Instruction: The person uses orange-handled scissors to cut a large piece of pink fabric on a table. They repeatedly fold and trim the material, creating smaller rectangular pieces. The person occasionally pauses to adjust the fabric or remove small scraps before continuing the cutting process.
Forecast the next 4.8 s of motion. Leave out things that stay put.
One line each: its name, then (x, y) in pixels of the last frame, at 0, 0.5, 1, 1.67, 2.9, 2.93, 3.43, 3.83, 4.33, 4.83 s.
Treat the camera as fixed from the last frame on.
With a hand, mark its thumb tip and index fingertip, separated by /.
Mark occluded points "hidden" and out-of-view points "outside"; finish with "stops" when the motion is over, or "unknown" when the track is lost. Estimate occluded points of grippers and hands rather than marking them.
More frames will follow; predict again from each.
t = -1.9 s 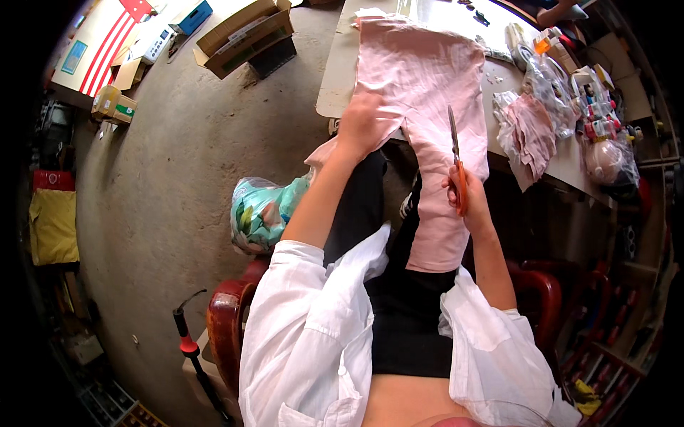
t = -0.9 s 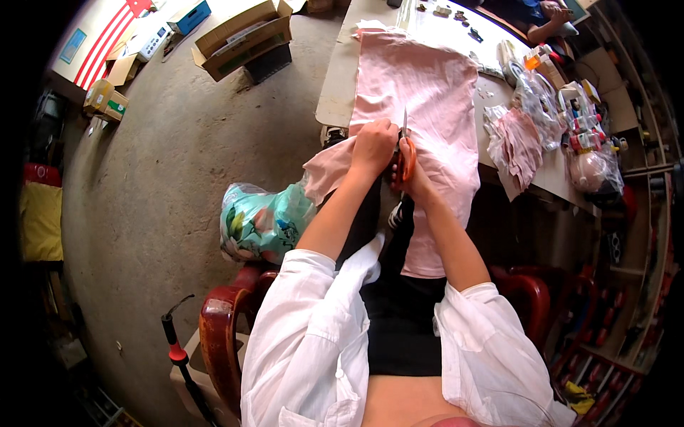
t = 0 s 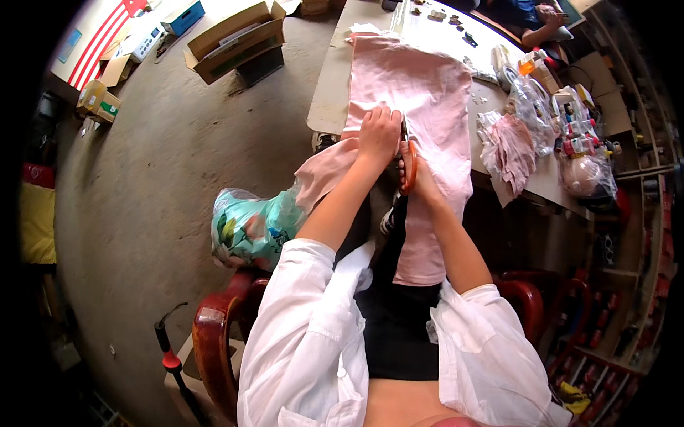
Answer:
orange-handled scissors: (408, 149) (408, 128) (416, 129) (421, 152) (416, 147) (414, 147) (426, 162) (493, 210) (487, 201) (485, 200)
large pink fabric (trousers): (409, 122) (409, 117) (409, 112) (416, 126) (411, 125) (411, 125) (410, 120) (420, 137) (422, 143) (434, 138)
left hand: (395, 127)/(394, 123) (402, 127)/(402, 123) (400, 128)/(399, 125) (405, 128)/(406, 124) (403, 151)/(402, 150) (403, 151)/(402, 150) (391, 139)/(387, 140) (388, 143)/(384, 141) (426, 197)/(418, 198) (451, 181)/(456, 177)
right hand: (404, 143)/(402, 165) (407, 119)/(402, 143) (411, 119)/(409, 141) (415, 143)/(411, 166) (413, 141)/(411, 164) (413, 140)/(410, 164) (421, 162)/(426, 183) (471, 213)/(482, 219) (473, 195)/(477, 204) (477, 191)/(473, 195)

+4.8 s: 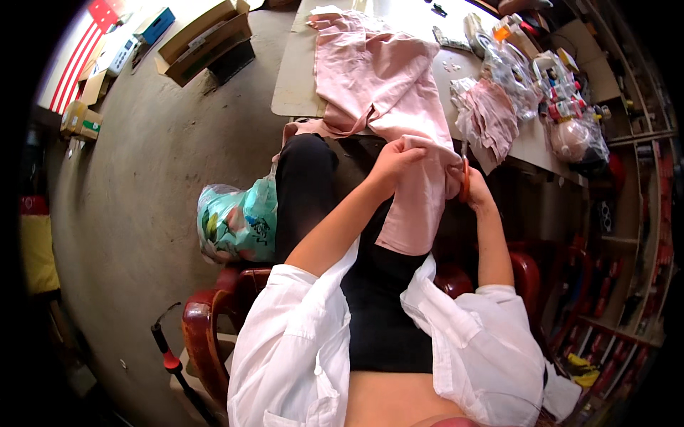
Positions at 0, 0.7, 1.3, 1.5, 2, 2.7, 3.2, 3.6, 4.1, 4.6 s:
orange-handled scissors: (466, 169) (491, 214) (414, 181) (414, 180) (417, 180) (413, 177) (413, 178) (414, 178) (414, 181) (418, 187)
large pink fabric (trousers): (391, 105) (376, 112) (376, 112) (376, 112) (376, 112) (384, 96) (366, 109) (377, 112) stops
left hand: (423, 150)/(428, 145) (387, 225)/(389, 206) (496, 381)/(522, 379) (506, 390)/(529, 388) (494, 342)/(520, 341) (320, 102)/(317, 106) (309, 172)/(297, 164) (333, 204)/(318, 191) (397, 71)/(393, 60) (419, 30)/(416, 32)
right hand: (456, 160)/(453, 164) (478, 211)/(481, 210) (407, 189)/(422, 194) (407, 189)/(423, 195) (409, 189)/(423, 192) (407, 189)/(421, 192) (405, 192)/(418, 191) (405, 192)/(418, 192) (409, 194)/(419, 191) (411, 197)/(423, 198)

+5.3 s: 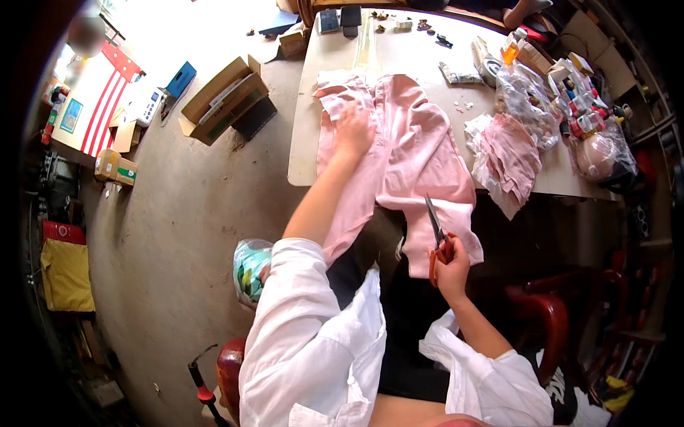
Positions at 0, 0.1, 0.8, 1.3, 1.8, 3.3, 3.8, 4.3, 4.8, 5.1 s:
orange-handled scissors: (439, 237) (440, 237) (394, 248) (390, 211) (392, 202) (390, 183) (389, 180) (389, 178) (387, 177) (384, 180)
large pink fabric (trousers): (393, 163) (389, 165) (378, 184) (371, 184) (367, 177) (364, 176) (361, 178) (358, 174) stops
left hand: (377, 126)/(367, 107) (360, 136)/(348, 117) (366, 210)/(366, 206) (369, 209)/(370, 205) (370, 211)/(370, 206) (370, 210)/(373, 204) (367, 212)/(370, 204) (361, 210)/(363, 200) (353, 205)/(354, 197) (351, 205)/(352, 197)
right hand: (431, 250)/(441, 248) (431, 249)/(442, 248) (399, 250)/(386, 267) (391, 212)/(384, 230) (388, 200)/(392, 224) (389, 177)/(383, 203) (387, 177)/(388, 200) (392, 178)/(379, 203) (389, 171)/(377, 196) (384, 174)/(379, 196)

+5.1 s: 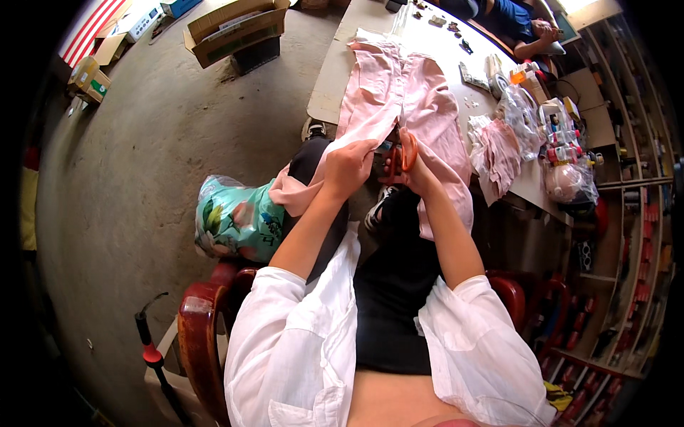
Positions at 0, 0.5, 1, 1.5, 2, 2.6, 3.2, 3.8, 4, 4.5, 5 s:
orange-handled scissors: (400, 139) (404, 126) (409, 119) (405, 122) (408, 121) (402, 134) (404, 139) (409, 133) (410, 129) (406, 114) (401, 126)
large pink fabric (trousers): (400, 118) (402, 116) (402, 115) (404, 115) (405, 109) (408, 119) (406, 116) (410, 114) (408, 113) (412, 110) (413, 109)
left hand: (371, 150)/(374, 142) (376, 158)/(381, 150) (375, 159)/(380, 152) (372, 157)/(377, 151) (371, 160)/(366, 158) (386, 102)/(392, 93) (378, 101)/(379, 99) (391, 120)/(392, 100) (386, 107)/(392, 95) (394, 99)/(396, 95) (397, 103)/(398, 99)
right hand: (406, 133)/(387, 153) (403, 116)/(396, 140) (408, 107)/(396, 124) (398, 117)/(395, 143) (408, 119)/(400, 143) (410, 130)/(389, 148) (413, 136)/(393, 157) (418, 133)/(395, 150) (415, 131)/(399, 147) (409, 109)/(393, 125) (393, 129)/(390, 146)

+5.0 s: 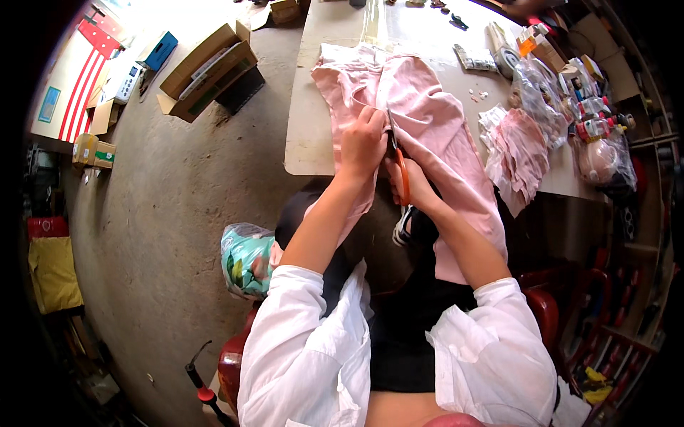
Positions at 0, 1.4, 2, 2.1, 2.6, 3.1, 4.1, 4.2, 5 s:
orange-handled scissors: (395, 153) (398, 144) (387, 145) (391, 141) (387, 137) (383, 138) (381, 146) (381, 146) (383, 136)
left hand: (383, 127)/(381, 124) (375, 133)/(383, 126) (372, 133)/(371, 128) (382, 146)/(373, 146) (372, 115)/(375, 121) (369, 115)/(369, 112) (370, 121)/(372, 118) stops
right hand: (386, 159)/(387, 178) (392, 144)/(394, 168) (386, 145)/(388, 172) (388, 142)/(385, 167) (384, 143)/(381, 166) (376, 150)/(376, 164) (374, 152)/(381, 166) (374, 153)/(382, 169) (374, 137)/(369, 153)

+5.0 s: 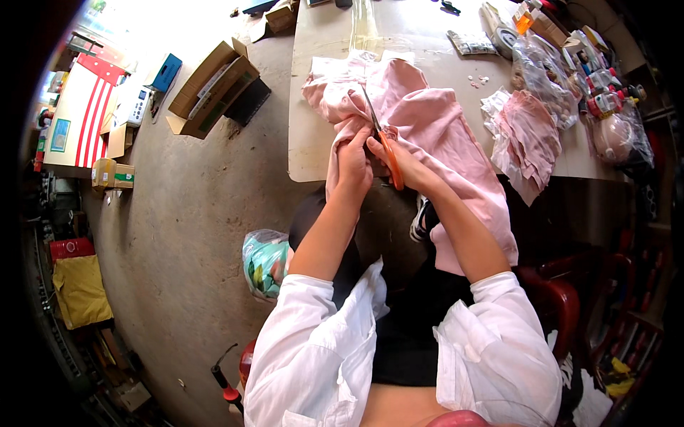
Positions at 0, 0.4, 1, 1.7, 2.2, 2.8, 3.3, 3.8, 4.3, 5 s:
orange-handled scissors: (381, 135) (381, 135) (370, 120) (375, 123) (376, 120) (377, 117) (384, 117) (383, 129) (377, 112) (383, 107)
left hand: (365, 123)/(367, 120) (367, 124)/(365, 118) (360, 120)/(364, 124) (366, 125)/(372, 134) (362, 139)/(370, 142) (363, 145)/(370, 144) (365, 148)/(370, 138) (349, 145)/(348, 134) (364, 164)/(359, 147) (366, 115)/(358, 108)
right hand: (370, 137)/(369, 153) (374, 137)/(377, 163) (364, 124)/(370, 147) (373, 121)/(377, 145) (376, 115)/(356, 129) (376, 106)/(353, 124) (389, 95)/(384, 132) (387, 115)/(376, 152) (376, 106)/(378, 140) (380, 104)/(379, 134)

